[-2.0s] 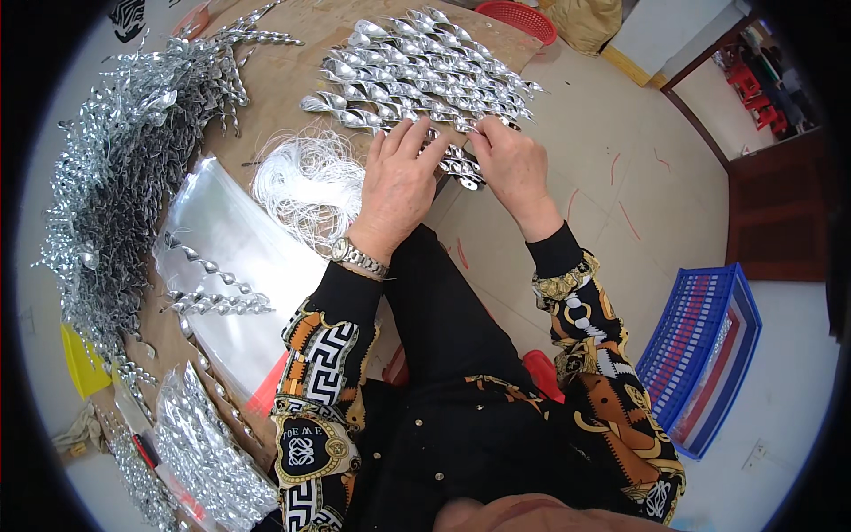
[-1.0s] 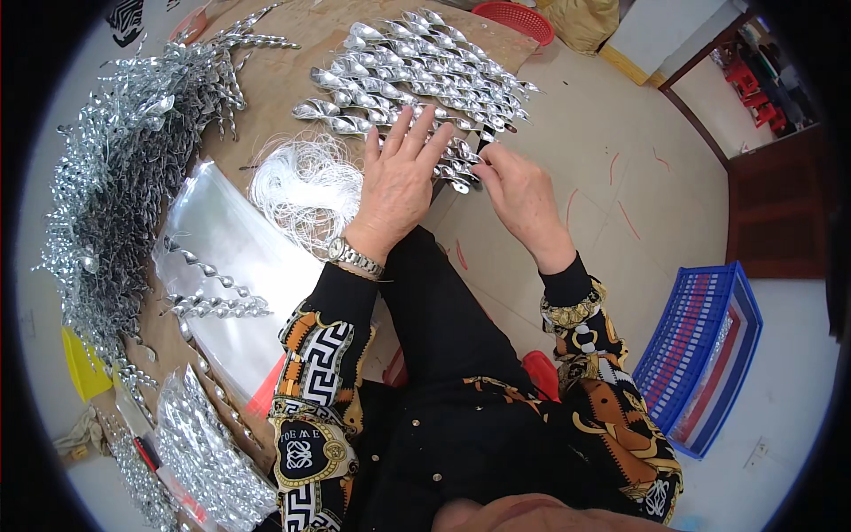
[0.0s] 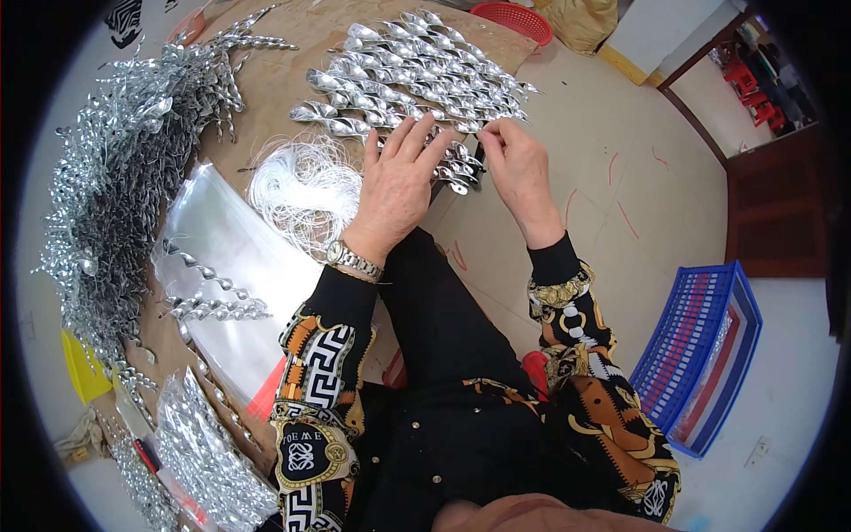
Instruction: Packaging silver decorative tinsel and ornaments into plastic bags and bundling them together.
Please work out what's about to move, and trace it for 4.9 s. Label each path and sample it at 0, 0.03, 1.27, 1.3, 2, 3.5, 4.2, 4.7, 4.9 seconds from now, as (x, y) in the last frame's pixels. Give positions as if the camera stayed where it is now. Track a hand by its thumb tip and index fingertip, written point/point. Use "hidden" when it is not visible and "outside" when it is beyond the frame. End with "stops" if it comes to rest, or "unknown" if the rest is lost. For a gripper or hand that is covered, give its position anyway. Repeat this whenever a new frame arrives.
silver spiral ornament: (423, 80) (423, 80) (429, 88) (429, 88) (407, 98) stops
left hand: (423, 166)/(449, 133) (423, 166)/(448, 133) (448, 186)/(456, 140) (451, 186)/(456, 139) (456, 177)/(453, 135) unknown
right hand: (484, 134)/(488, 134) (484, 134)/(487, 134) (517, 141)/(520, 134) (518, 139)/(521, 131) (485, 147)/(479, 142) (505, 143)/(506, 132) (502, 131)/(507, 108) (494, 116)/(490, 115) (492, 118)/(490, 116)

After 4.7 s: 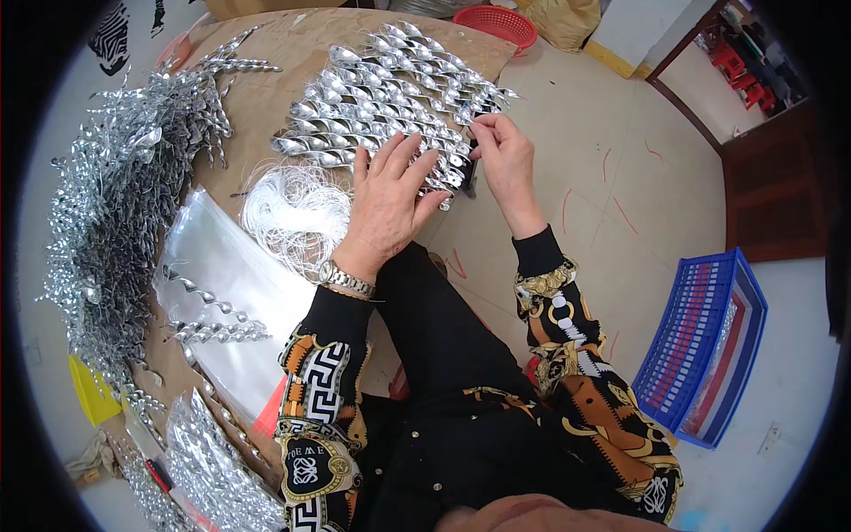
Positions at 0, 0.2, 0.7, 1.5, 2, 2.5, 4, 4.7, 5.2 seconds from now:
right hand: (478, 125)/(475, 124) (476, 127)/(474, 125) (475, 137)/(474, 131) (503, 126)/(506, 127) (486, 135)/(489, 133) (504, 120)/(503, 109) (507, 101)/(513, 100) (505, 96)/(510, 97) (507, 93)/(512, 92)

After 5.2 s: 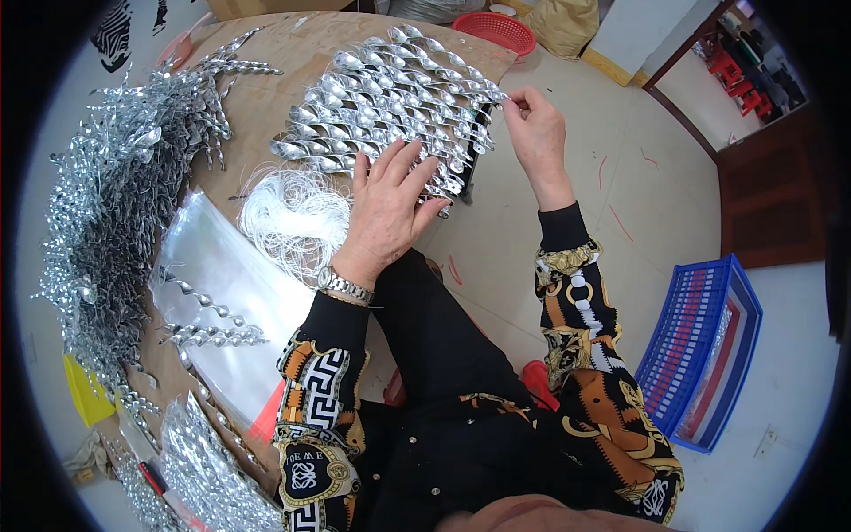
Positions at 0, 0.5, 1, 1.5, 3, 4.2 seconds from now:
silver spiral ornament: (436, 76) (427, 70) (417, 68) (402, 54) (387, 69) (344, 84)
silver spiral ornament: (451, 60) (444, 51) (436, 56) (419, 42) (420, 52) (354, 66)
right hand: (506, 101)/(510, 100) (478, 88)/(500, 73) (470, 99)/(473, 83) (483, 108)/(478, 83) (422, 84)/(438, 71) (373, 102)/(400, 93)

